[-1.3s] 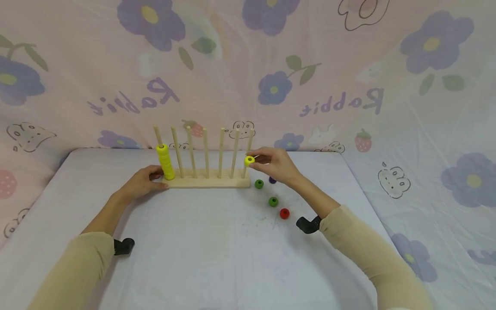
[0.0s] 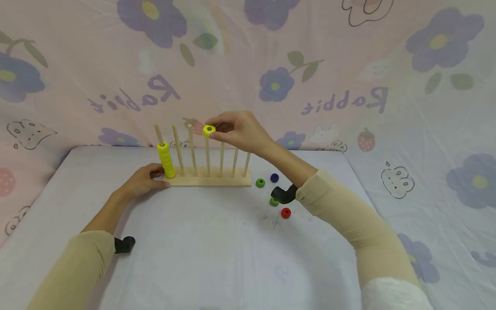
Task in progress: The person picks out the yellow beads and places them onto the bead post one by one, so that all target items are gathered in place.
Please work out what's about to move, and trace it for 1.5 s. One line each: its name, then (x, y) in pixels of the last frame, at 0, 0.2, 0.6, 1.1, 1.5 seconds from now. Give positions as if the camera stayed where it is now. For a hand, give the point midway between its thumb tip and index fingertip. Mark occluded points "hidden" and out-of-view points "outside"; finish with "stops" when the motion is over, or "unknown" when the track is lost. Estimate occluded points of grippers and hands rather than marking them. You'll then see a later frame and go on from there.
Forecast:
yellow bead: (209, 130) (202, 127) (192, 119) (172, 113) (160, 114)
right hand: (209, 130) (202, 127) (192, 118) (170, 113) (159, 114)

